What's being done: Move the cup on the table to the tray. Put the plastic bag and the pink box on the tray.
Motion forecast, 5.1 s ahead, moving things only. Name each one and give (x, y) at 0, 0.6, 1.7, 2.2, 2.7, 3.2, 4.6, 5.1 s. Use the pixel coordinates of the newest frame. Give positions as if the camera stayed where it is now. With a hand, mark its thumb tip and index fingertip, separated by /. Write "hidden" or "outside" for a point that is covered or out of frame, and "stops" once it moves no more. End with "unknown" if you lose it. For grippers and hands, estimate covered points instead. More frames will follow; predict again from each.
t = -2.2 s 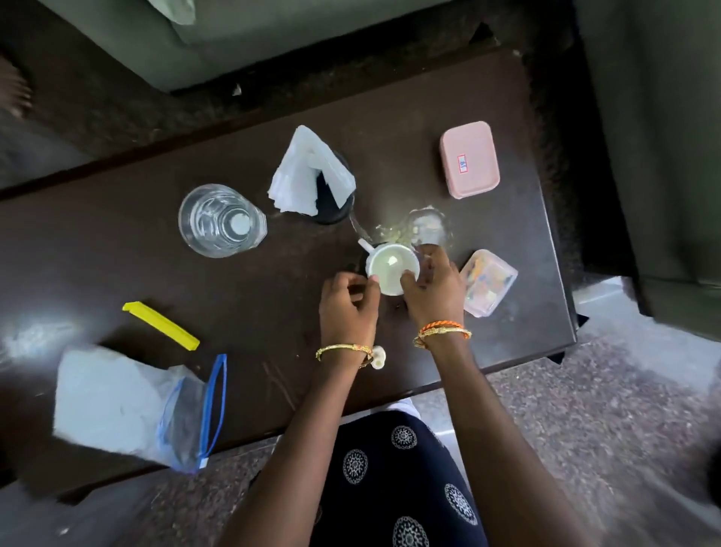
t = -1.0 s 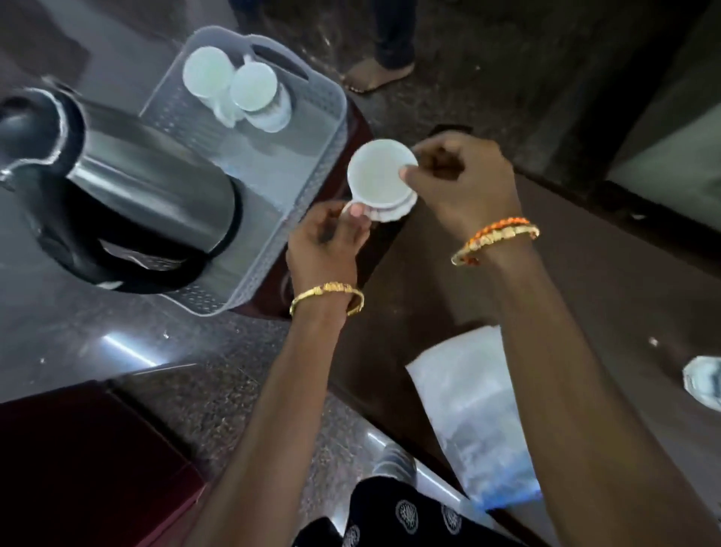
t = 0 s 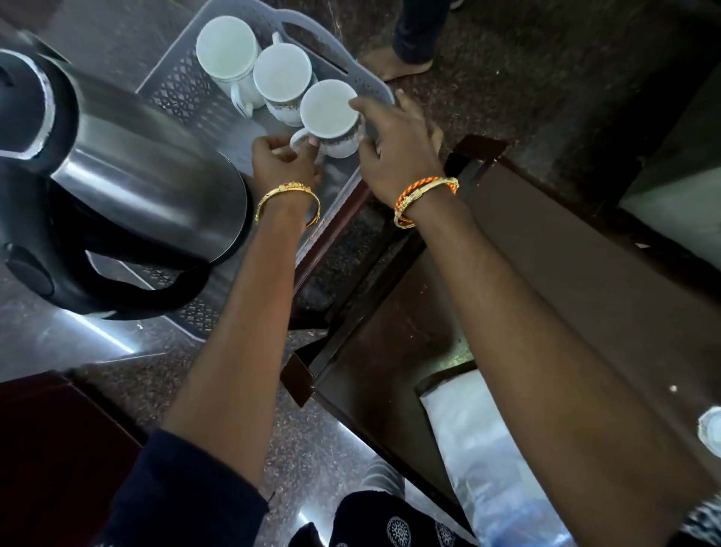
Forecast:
clear zip bag with blue seal: (490, 462) (490, 462) (530, 471) (552, 457) (538, 456) (525, 434) (166, 75) (176, 88)
left hand: (311, 138)/(295, 144) (467, 376)/(449, 345) (555, 456)/(548, 445) (530, 395)/(523, 429) (479, 386)/(512, 396) (483, 393)/(479, 381) (243, 176)/(225, 151) unknown
right hand: (369, 135)/(351, 98) (525, 334)/(517, 324) (596, 491)/(627, 474) (608, 468)/(621, 487) (612, 474)/(613, 451) (577, 454)/(587, 447) (247, 126)/(231, 79) unknown

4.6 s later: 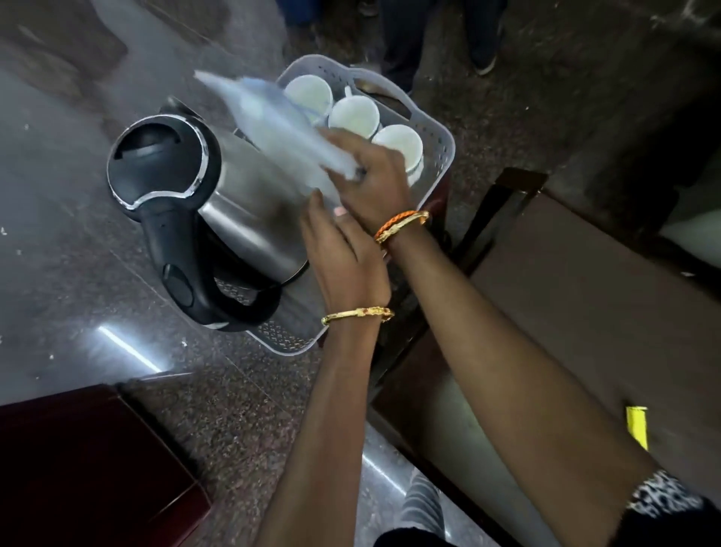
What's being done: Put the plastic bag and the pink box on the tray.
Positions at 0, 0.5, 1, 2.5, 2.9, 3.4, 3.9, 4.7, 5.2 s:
clear zip bag with blue seal: (282, 130) (295, 148) (307, 166) stops
pink-lidded box with label: outside outside outside outside outside outside (656, 517) (386, 283) (330, 258)
clear box with pink lid: outside outside outside outside outside outside outside (498, 292) (374, 213)

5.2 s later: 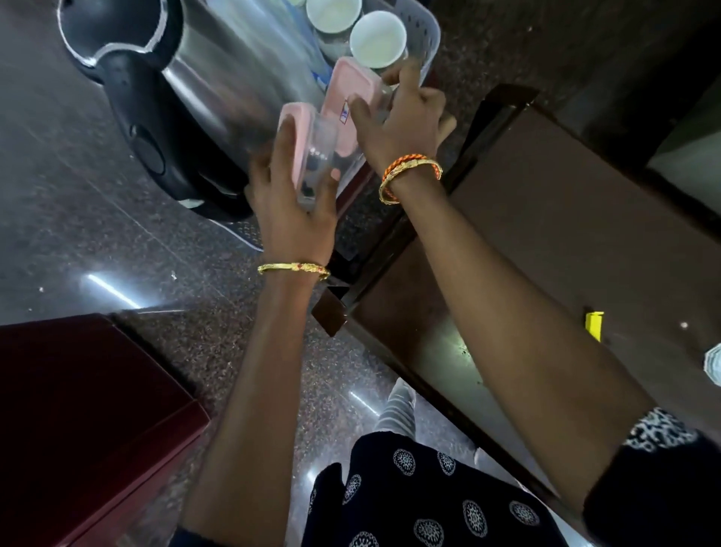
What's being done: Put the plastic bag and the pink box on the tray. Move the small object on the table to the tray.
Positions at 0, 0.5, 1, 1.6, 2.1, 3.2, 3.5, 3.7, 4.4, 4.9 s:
pink-lidded box with label: (308, 150) (325, 122) (350, 96) (344, 99) stops
clear box with pink lid: (353, 104) (364, 112) (371, 128) stops
small cream bottle: outside outside outside outside outside outside (693, 475) (615, 396) (310, 180) (321, 184)
small purple bottle: outside outside outside outside outside outside (718, 503) (636, 423) (370, 158) (336, 164)
left hand: (334, 169)/(284, 122) (340, 159)/(321, 105) (370, 126)/(352, 85) (386, 157)/(363, 113) (560, 348)/(551, 348) outside (698, 484)/(702, 467) (619, 405)/(617, 383) (311, 189)/(290, 175) (318, 180)/(310, 169)
right hand: (355, 94)/(385, 78) (399, 89)/(398, 81) (425, 99)/(430, 90) (467, 200)/(464, 200) (605, 353)/(600, 370) outside outside (660, 419)/(659, 421) (380, 157)/(383, 151) (333, 137)/(325, 129)

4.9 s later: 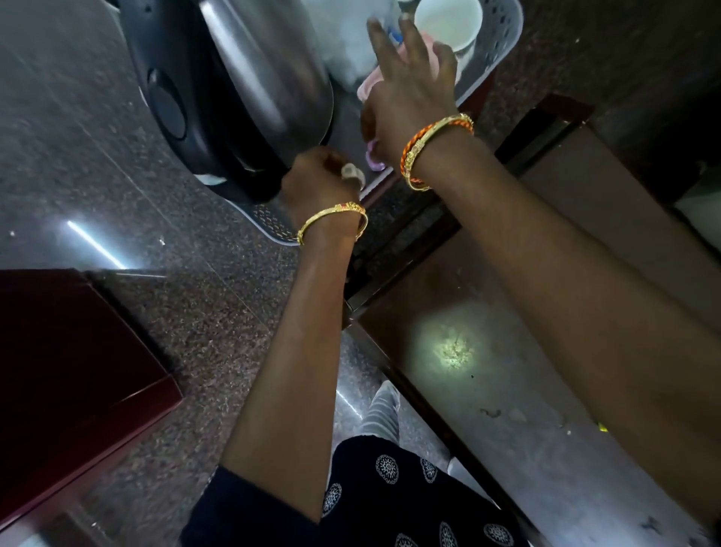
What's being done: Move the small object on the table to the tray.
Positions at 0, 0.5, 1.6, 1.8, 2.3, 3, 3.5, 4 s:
pink-lidded box with label: (377, 79) (377, 79) (377, 79) (377, 79) (377, 79) (377, 79) (378, 87) (383, 95)
yellow sealing clip: (603, 427) hidden (604, 391) (604, 390) (512, 254) (311, 179) (319, 173) (319, 173)
left hand: (351, 170)/(344, 156) (347, 164)/(342, 155) (536, 393)/(538, 381) (537, 393)/(538, 383) (417, 313)/(417, 302) (376, 281)/(377, 274) (380, 283)/(383, 276) (391, 281)/(395, 274)
right hand: (378, 125)/(368, 113) (373, 123)/(365, 115) (594, 418)/(606, 412) (596, 417)/(602, 408) (491, 293)/(496, 280) (331, 138)/(313, 133) (357, 62)/(370, 39) (372, 65)/(394, 42)

